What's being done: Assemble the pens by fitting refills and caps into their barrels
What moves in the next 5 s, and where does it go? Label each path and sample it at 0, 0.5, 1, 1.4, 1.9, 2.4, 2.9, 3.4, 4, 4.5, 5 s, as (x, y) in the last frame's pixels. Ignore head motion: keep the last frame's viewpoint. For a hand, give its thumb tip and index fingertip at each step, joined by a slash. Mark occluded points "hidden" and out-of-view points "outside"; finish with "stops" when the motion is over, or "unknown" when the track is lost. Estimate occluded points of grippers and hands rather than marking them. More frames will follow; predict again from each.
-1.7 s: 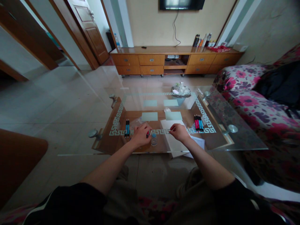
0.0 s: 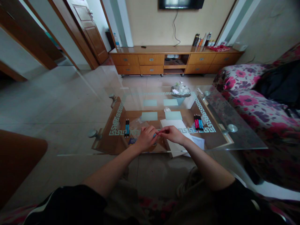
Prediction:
left hand: (157, 135)/(157, 134) (155, 133)/(155, 133) (155, 128)/(155, 127) (156, 130)/(155, 128) (159, 133)/(158, 131) (160, 134)/(159, 132) (160, 134)/(159, 132) (159, 132)/(158, 131) (157, 130)/(157, 129) (158, 132)/(156, 130) (159, 133)/(157, 130)
right hand: (159, 134)/(159, 134) (164, 133)/(162, 133) (161, 130)/(161, 129) (162, 130)/(161, 128) (161, 129)/(161, 128) (161, 129)/(161, 128) (160, 129)/(161, 128) (160, 130)/(160, 129) (160, 129)/(160, 128) (159, 131)/(159, 131) (159, 132)/(158, 134)

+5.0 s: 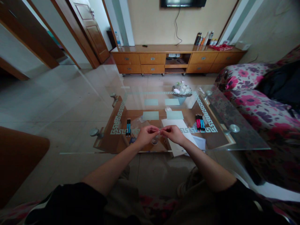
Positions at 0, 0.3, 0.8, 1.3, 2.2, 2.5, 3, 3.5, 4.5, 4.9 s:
pink pen barrel: hidden (147, 133) (150, 129) (155, 130) (155, 129) (155, 130) (154, 129) (154, 129) (156, 131) (156, 131)
left hand: (160, 133)/(158, 129) (147, 127)/(146, 124) (152, 129)/(152, 131) (158, 132)/(159, 131) (155, 127)/(155, 125) (154, 125)/(152, 122) (153, 125)/(153, 122) (153, 125)/(152, 122) (156, 127)/(155, 125) (156, 128)/(156, 125)
right hand: (161, 131)/(160, 133) (164, 130)/(163, 130) (165, 129)/(164, 129) (163, 130)/(162, 130) (167, 125)/(164, 120) (169, 124)/(167, 120) (173, 130)/(170, 128) (177, 129)/(175, 126) (171, 133)/(170, 130) (172, 132)/(171, 131)

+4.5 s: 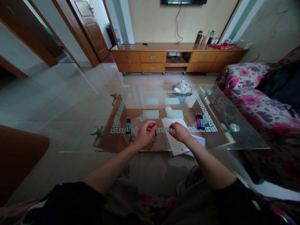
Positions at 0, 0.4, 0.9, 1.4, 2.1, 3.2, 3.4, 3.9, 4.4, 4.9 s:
pink pen barrel: (156, 130) (156, 130) (156, 131) (156, 131) (157, 132) (158, 134) (158, 135) (159, 136) (160, 140) (159, 140)
thin white pen refill: hidden hidden hidden hidden (164, 121) (164, 126) (164, 126) (164, 127) (163, 129) (163, 131)
left hand: (156, 126)/(155, 124) (156, 127)/(156, 124) (156, 127)/(156, 124) (156, 128)/(157, 124) (159, 131)/(160, 128) (162, 134)/(162, 131) (162, 134)/(163, 130) (162, 135)/(164, 132) (163, 135)/(165, 134) (163, 135)/(164, 131)
right hand: (171, 132)/(170, 129) (172, 131)/(171, 130) (171, 132)/(171, 133) (171, 136)/(172, 134) (166, 126)/(165, 123) (165, 123)/(164, 125) (166, 122)/(165, 123) (165, 124)/(164, 125) (164, 125)/(164, 127) (163, 125)/(164, 129)

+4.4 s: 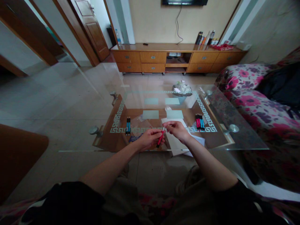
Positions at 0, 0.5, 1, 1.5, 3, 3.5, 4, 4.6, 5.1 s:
thin white pen refill: (163, 129) (163, 131) (159, 124) (159, 124) (164, 127) (164, 128) (164, 130) (163, 130) (161, 126)
left hand: (163, 134)/(165, 134) (163, 135)/(164, 131) (160, 132)/(160, 129) (160, 131)/(159, 128) (163, 135)/(163, 131) (162, 135)/(163, 131) (163, 135)/(163, 132) (163, 135)/(163, 132) (161, 132)/(161, 129)
right hand: (164, 125)/(163, 127) (163, 125)/(164, 129) (173, 127)/(171, 125) (171, 130)/(170, 129) (167, 124)/(168, 121) (165, 128)/(165, 124) (165, 128)/(164, 129) (165, 129)/(163, 128) (177, 127)/(176, 125)

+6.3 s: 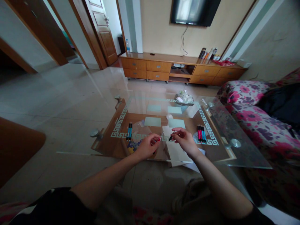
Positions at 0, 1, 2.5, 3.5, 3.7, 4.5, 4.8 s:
thin white pen refill: (162, 136) (162, 137) (165, 142) hidden hidden hidden hidden
black pen grip cap: (171, 137) (174, 134) (171, 137) (166, 140) (165, 141) stops
left hand: (161, 142)/(161, 139) (161, 144)/(161, 141) (162, 147)/(164, 145) (161, 143)/(165, 141) (162, 144)/(164, 142) stops
right hand: (172, 134)/(173, 131) (179, 131)/(177, 129) (174, 134)/(173, 132) (170, 140)/(169, 137) (169, 142)/(168, 139) (168, 140)/(168, 146) (168, 140)/(169, 149)

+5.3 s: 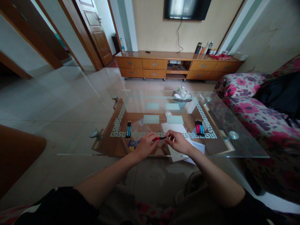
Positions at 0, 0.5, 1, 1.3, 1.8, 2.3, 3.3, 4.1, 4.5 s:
pink pen barrel: (156, 139) (156, 141) (162, 135) (168, 141) (166, 138) (198, 128) (206, 128) (208, 130) (208, 130)
black pen grip cap: (163, 138) (162, 139) (167, 132) (169, 134) (167, 129) (199, 120) hidden hidden hidden
left hand: (159, 140)/(162, 139) (160, 141)/(159, 143) (162, 144)/(165, 133) (165, 155)/(170, 149) (164, 154)/(169, 149) (161, 153)/(169, 144) (156, 142)/(159, 141) unknown
right hand: (165, 138)/(166, 141) (165, 137)/(169, 144) (170, 128)/(170, 136) (171, 127)/(171, 135) (164, 135)/(166, 136) (197, 125)/(198, 122) (205, 130)/(204, 128) (183, 129)/(182, 127) (179, 132)/(177, 130)

